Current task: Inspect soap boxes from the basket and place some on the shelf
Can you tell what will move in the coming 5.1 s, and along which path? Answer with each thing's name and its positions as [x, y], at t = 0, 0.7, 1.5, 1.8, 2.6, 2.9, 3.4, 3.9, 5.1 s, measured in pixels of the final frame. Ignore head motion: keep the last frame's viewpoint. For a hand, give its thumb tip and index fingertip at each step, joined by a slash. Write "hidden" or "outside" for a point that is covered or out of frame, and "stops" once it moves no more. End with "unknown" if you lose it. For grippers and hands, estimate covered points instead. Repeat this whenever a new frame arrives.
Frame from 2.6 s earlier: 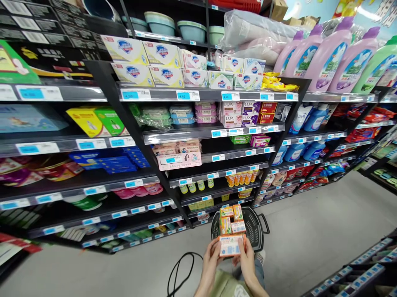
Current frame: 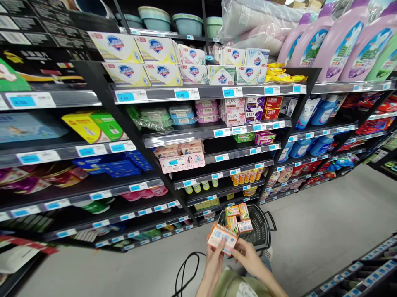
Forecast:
orange and white soap box: [223, 239] [223, 241] [226, 238] [228, 239] [233, 241] [235, 239] [235, 244] [237, 242] [225, 238]
left hand: [224, 237]/[217, 230] [222, 238]/[220, 231] [215, 234]/[218, 229] [215, 234]/[217, 231] [218, 233]/[219, 240] [229, 243]/[222, 228] [233, 255]/[229, 237] [235, 247]/[230, 237] [221, 236]/[224, 230]
right hand: [231, 247]/[230, 248] [236, 239]/[236, 245] [240, 235]/[239, 244] [243, 233]/[242, 243] [248, 230]/[245, 235] [250, 230]/[247, 234] [247, 232]/[246, 235] [238, 243]/[245, 227] [236, 246]/[237, 237]

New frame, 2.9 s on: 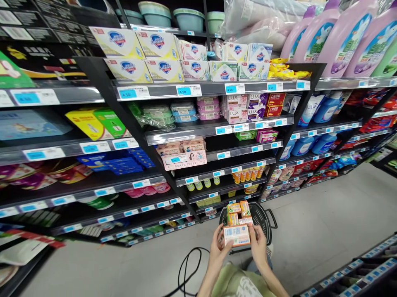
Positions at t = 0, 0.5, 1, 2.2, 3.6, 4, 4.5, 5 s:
orange and white soap box: [236, 236] [237, 240] [239, 238] [227, 235] [234, 249] [238, 232] stops
left hand: [231, 239]/[223, 224] [235, 251]/[230, 233] [237, 243]/[231, 233] [223, 233]/[226, 227] [227, 236]/[234, 237] [228, 236]/[225, 228] [224, 235]/[222, 233] [223, 234]/[221, 235]
right hand: [251, 227]/[248, 231] [248, 228]/[248, 231] [240, 239]/[246, 224] [238, 243]/[239, 234] [236, 237]/[235, 232] [247, 230]/[249, 226] [251, 228]/[250, 232] [251, 228]/[251, 232]

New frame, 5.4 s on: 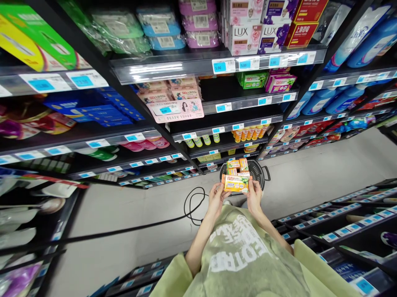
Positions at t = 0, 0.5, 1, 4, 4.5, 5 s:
left hand: [224, 184]/[222, 185] [233, 190]/[229, 183] [233, 193]/[227, 184] [220, 183]/[225, 183] [230, 185]/[235, 184] [242, 183]/[247, 182]
right hand: [250, 181]/[250, 183] [246, 181]/[245, 182] [226, 194]/[236, 177] [211, 80]/[214, 69] unknown

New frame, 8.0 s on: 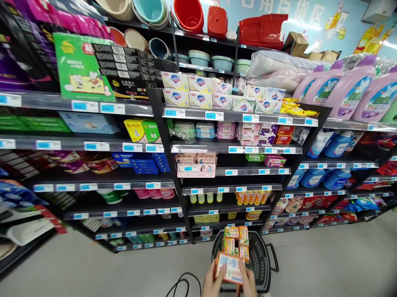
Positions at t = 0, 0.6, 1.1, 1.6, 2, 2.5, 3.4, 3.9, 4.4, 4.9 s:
orange and white soap box: [230, 268] [229, 266] [232, 264] [231, 263] [230, 266] [228, 269] [224, 259] [223, 259] [223, 261] [235, 264]
left hand: [224, 262]/[223, 256] [225, 267]/[219, 253] [226, 267]/[221, 251] [227, 271]/[220, 249] [223, 278]/[216, 252] [224, 281]/[224, 261] [210, 249]/[219, 251] [208, 249]/[216, 252] [212, 252]/[218, 252] [230, 279]/[230, 252]
right hand: [237, 261]/[231, 277] [237, 261]/[231, 274] [241, 258]/[237, 259] [240, 254]/[239, 251] [238, 259]/[236, 253] [237, 265]/[234, 257] [239, 252]/[237, 272] [237, 250]/[230, 264] [229, 260]/[233, 245] [244, 256]/[231, 253]

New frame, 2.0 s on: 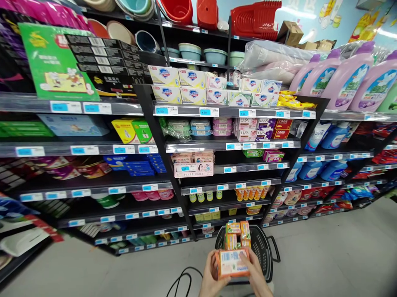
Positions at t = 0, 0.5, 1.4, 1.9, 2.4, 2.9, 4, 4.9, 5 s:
orange and white soap box: [233, 262] [232, 266] [227, 256] [226, 255] [227, 257] [239, 260] [230, 265] [233, 267] [233, 267]
left hand: [227, 275]/[219, 250] [229, 279]/[227, 258] [212, 248]/[222, 249] [210, 248]/[219, 250] [215, 250]/[221, 250] [234, 276]/[233, 250] [232, 278]/[226, 248] [235, 283]/[225, 257] [234, 282]/[224, 257]
right hand: [241, 255]/[239, 250] [241, 262]/[237, 254] [242, 248]/[240, 268] [240, 247]/[234, 261] [232, 258]/[236, 242] [247, 252]/[234, 250] [235, 255]/[235, 247] [243, 252]/[242, 252] [242, 253]/[240, 252]

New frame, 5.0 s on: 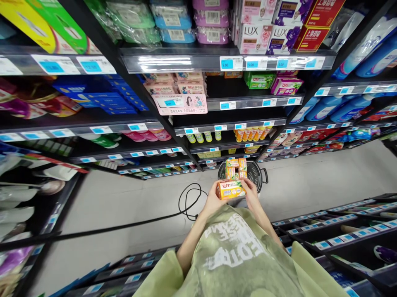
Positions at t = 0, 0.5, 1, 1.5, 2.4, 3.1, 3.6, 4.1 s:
orange and white soap box: [232, 190] [231, 189] [225, 184] [223, 181] [227, 183] [231, 188] [230, 186] [232, 194]
left hand: [233, 198]/[225, 183] [232, 197]/[223, 181] [223, 181]/[221, 171] [221, 181]/[212, 172] [227, 192]/[213, 170] [229, 183]/[229, 175] [226, 177]/[230, 175] [227, 188]/[231, 180]
right hand: [241, 181]/[239, 180] [236, 184]/[236, 181] [227, 195]/[230, 189] [232, 186]/[233, 176] [232, 190]/[237, 173] [228, 187]/[232, 179] [237, 181]/[234, 179] [233, 181]/[227, 187]

